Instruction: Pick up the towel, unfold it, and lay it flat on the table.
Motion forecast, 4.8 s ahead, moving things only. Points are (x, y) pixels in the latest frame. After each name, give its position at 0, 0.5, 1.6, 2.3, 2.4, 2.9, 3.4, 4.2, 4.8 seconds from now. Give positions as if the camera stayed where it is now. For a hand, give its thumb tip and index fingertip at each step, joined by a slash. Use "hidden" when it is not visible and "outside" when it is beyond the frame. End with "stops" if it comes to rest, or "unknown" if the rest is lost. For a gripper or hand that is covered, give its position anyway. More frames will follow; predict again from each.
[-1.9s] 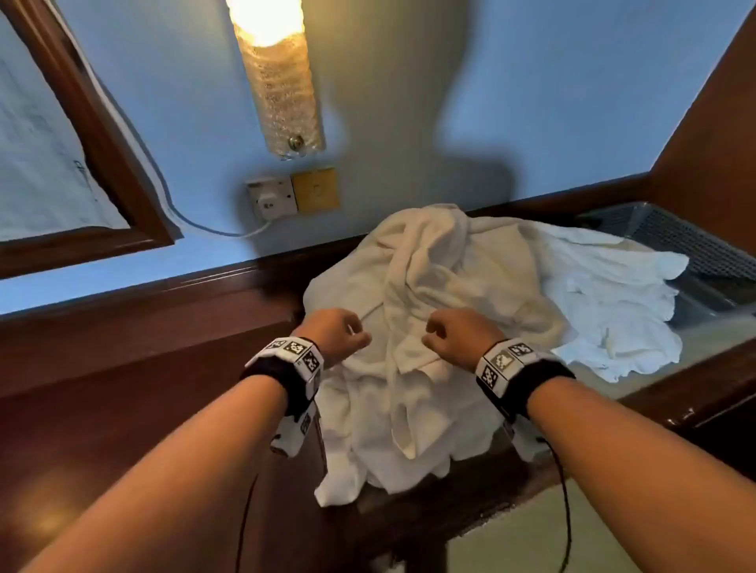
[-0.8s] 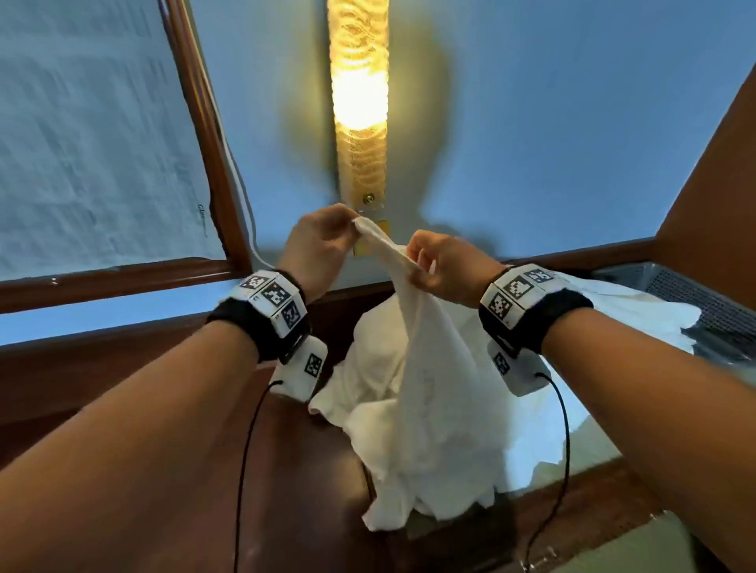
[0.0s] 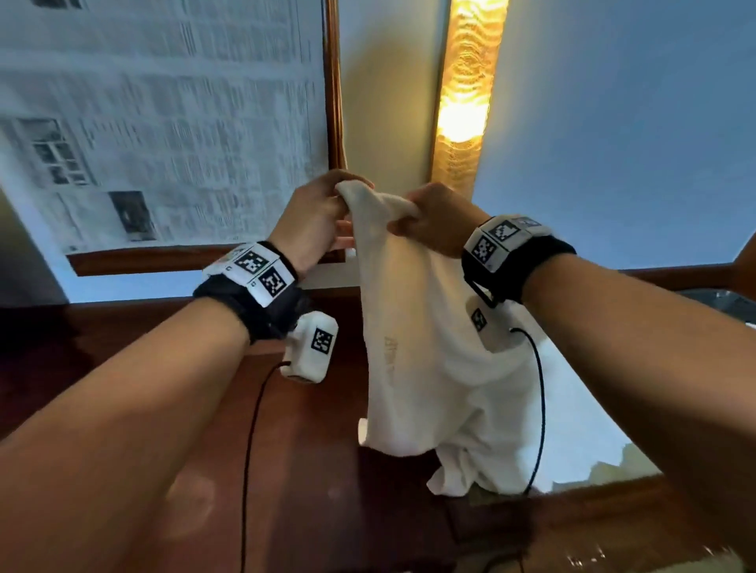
white towel: (425, 348) (445, 324) (434, 308) (370, 453) (352, 437) (418, 418) (374, 443) (401, 427) (364, 426)
left hand: (359, 193)/(375, 192) (345, 193)/(340, 210) (208, 144)/(213, 145) (324, 352)/(333, 346) (317, 331)/(321, 331) (273, 252)/(299, 267) (332, 335)/(325, 328) (256, 262)/(267, 303) (258, 237)/(239, 313)
right hand: (392, 227)/(396, 226) (399, 169)/(417, 171) (529, 350)/(528, 343) (346, 349)/(369, 369) (362, 371)/(370, 331) (278, 417)/(317, 332) (345, 279)/(341, 288) (425, 286)/(399, 276) (464, 377)/(466, 388)

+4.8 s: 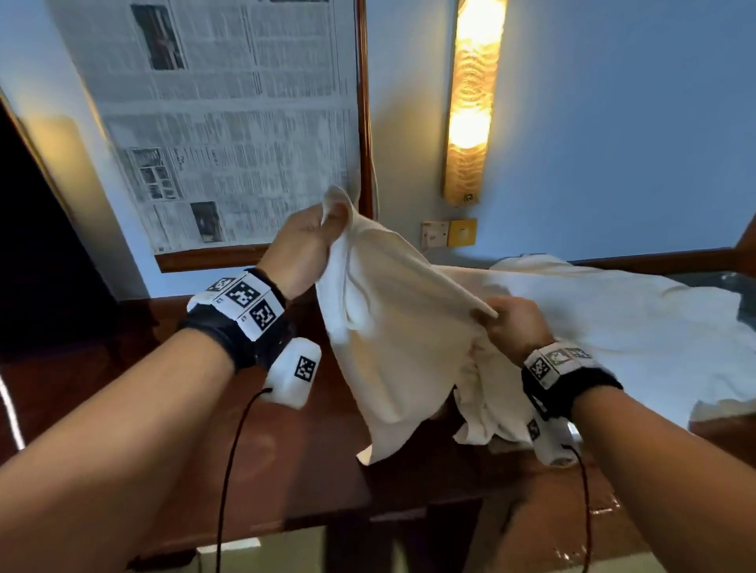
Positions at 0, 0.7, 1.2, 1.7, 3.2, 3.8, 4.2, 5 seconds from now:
white towel: (408, 331) (375, 477) outside (242, 531) outside (162, 518) (133, 544) (188, 522)
left hand: (345, 199)/(335, 244) (374, 254)/(388, 307) (278, 335)/(310, 366) (167, 262)/(218, 309) (126, 348)/(140, 339) (79, 168)/(123, 163) (101, 201)/(137, 233) (177, 292)/(189, 300)
right hand: (477, 314)/(479, 323) (419, 355)/(439, 364) (395, 384)/(363, 374) (351, 469)/(364, 485) (300, 256)/(293, 262) (34, 135)/(66, 148) (76, 199)/(113, 215) (232, 344)/(225, 355)

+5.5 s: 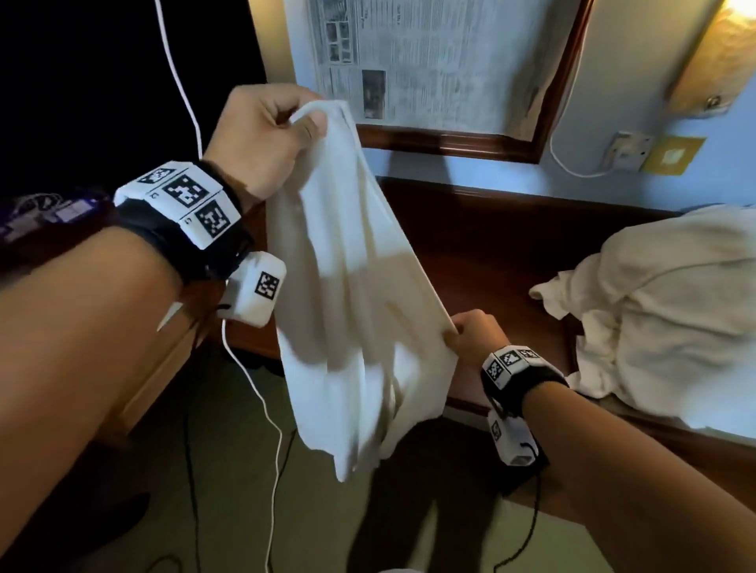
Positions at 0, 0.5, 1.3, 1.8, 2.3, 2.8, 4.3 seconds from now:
white towel: (352, 301) (366, 328) (380, 344) (348, 343) (330, 388) (340, 369) (512, 306)
left hand: (327, 111)/(337, 125) (266, 102)/(281, 116) (405, 198)/(407, 212) (328, 155)/(326, 176) (344, 199)/(343, 215) (400, 204)/(399, 213) (476, 269)/(455, 282)
right hand: (449, 335)/(448, 348) (558, 354)/(555, 353) (417, 249)/(422, 274) (456, 433)/(459, 443) (513, 441)/(510, 425) (409, 215)/(406, 217) (603, 107)/(595, 101)

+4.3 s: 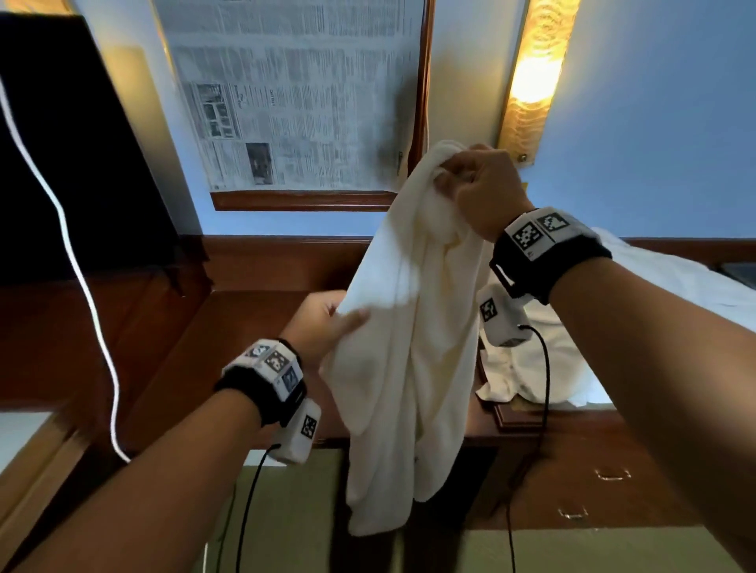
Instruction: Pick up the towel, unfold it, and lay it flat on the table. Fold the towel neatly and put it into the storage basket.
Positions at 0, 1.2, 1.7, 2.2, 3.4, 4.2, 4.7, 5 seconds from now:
white towel: (408, 337) (323, 436) (297, 469) (305, 438) (330, 363) (327, 357) (323, 350) (323, 343)
left hand: (372, 310)/(357, 325) (189, 347)/(171, 345) (96, 375)/(100, 379) (92, 358)/(121, 357) (283, 366)/(273, 346) (288, 350)/(277, 333) (284, 368)/(276, 347) (279, 378)/(272, 364)
right hand: (437, 170)/(432, 166) (454, 331)/(460, 329) (516, 408)/(517, 400) (500, 379)/(501, 362) (394, 369)/(406, 352) (389, 352)/(400, 336) (391, 371)/(401, 355) (393, 383)/(404, 365)

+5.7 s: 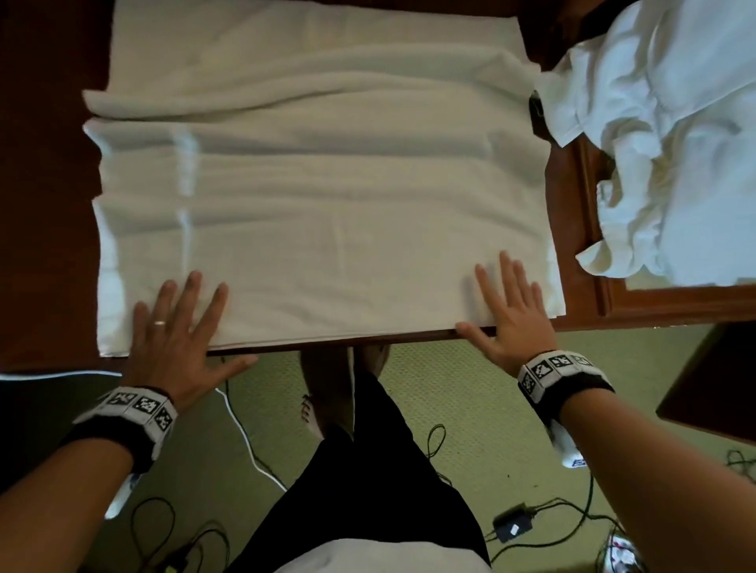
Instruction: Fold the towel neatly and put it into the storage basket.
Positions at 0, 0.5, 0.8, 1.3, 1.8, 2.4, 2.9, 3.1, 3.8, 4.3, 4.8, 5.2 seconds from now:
white towel: (325, 183) (336, 202) (337, 219) (334, 184) (334, 161) (327, 191) (320, 193) (318, 192) (329, 199) (329, 199) (330, 208) (328, 182)
left hand: (250, 358)/(220, 286) (167, 398)/(194, 354) (133, 380)/(153, 401) (82, 210)/(100, 226) (143, 165)/(149, 135) (272, 292)/(244, 244) (310, 298)/(281, 243) (323, 299)/(305, 243) (214, 249)/(183, 216) (227, 79)/(210, 74) (207, 83)/(202, 60) (165, 18)/(139, 18)
right hand: (460, 325)/(480, 267) (534, 336)/(521, 324) (539, 348)/(531, 344) (555, 202)/(549, 207) (512, 162)/(510, 138) (398, 256)/(414, 214) (486, 222)/(503, 190) (404, 256)/(410, 214) (398, 266)/(398, 226) (429, 99)/(427, 94) (439, 81)/(440, 57) (467, 43)/(472, 35)

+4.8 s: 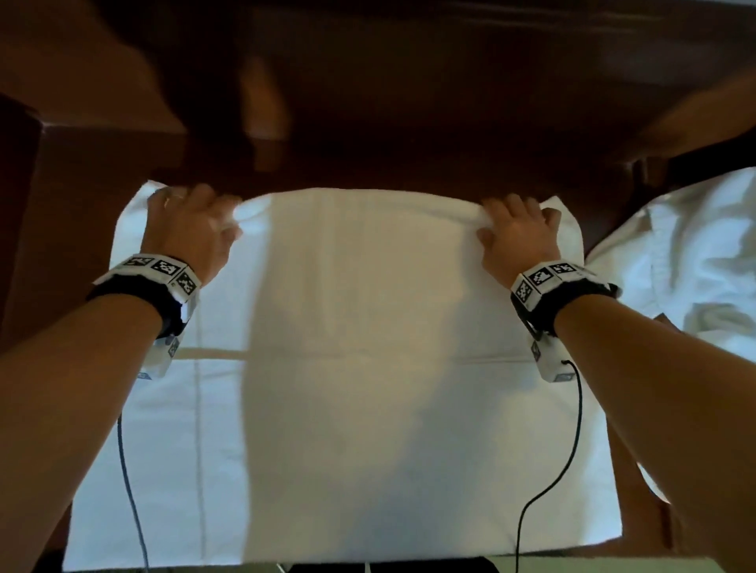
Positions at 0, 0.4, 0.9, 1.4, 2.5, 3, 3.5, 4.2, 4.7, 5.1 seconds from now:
white towel: (348, 366) (341, 390) (339, 459) (344, 399) (339, 425) (349, 423) (330, 415) (299, 412) (363, 402) (512, 391)
left hand: (227, 235)/(225, 209) (172, 228)/(146, 227) (164, 520)/(160, 492) (208, 481)/(226, 433) (199, 552)/(186, 472) (167, 487)/(127, 430) (262, 445)/(236, 385) (344, 426)/(315, 367) (344, 413)/(319, 362) (282, 480)/(285, 442)
right hand: (485, 233)/(489, 204) (524, 250)/(531, 232) (542, 510)/(547, 493) (548, 496)/(527, 445) (446, 554)/(441, 494) (368, 513)/(383, 450) (464, 432)/(482, 383) (589, 437)/(604, 409) (614, 377)/(634, 380) outside

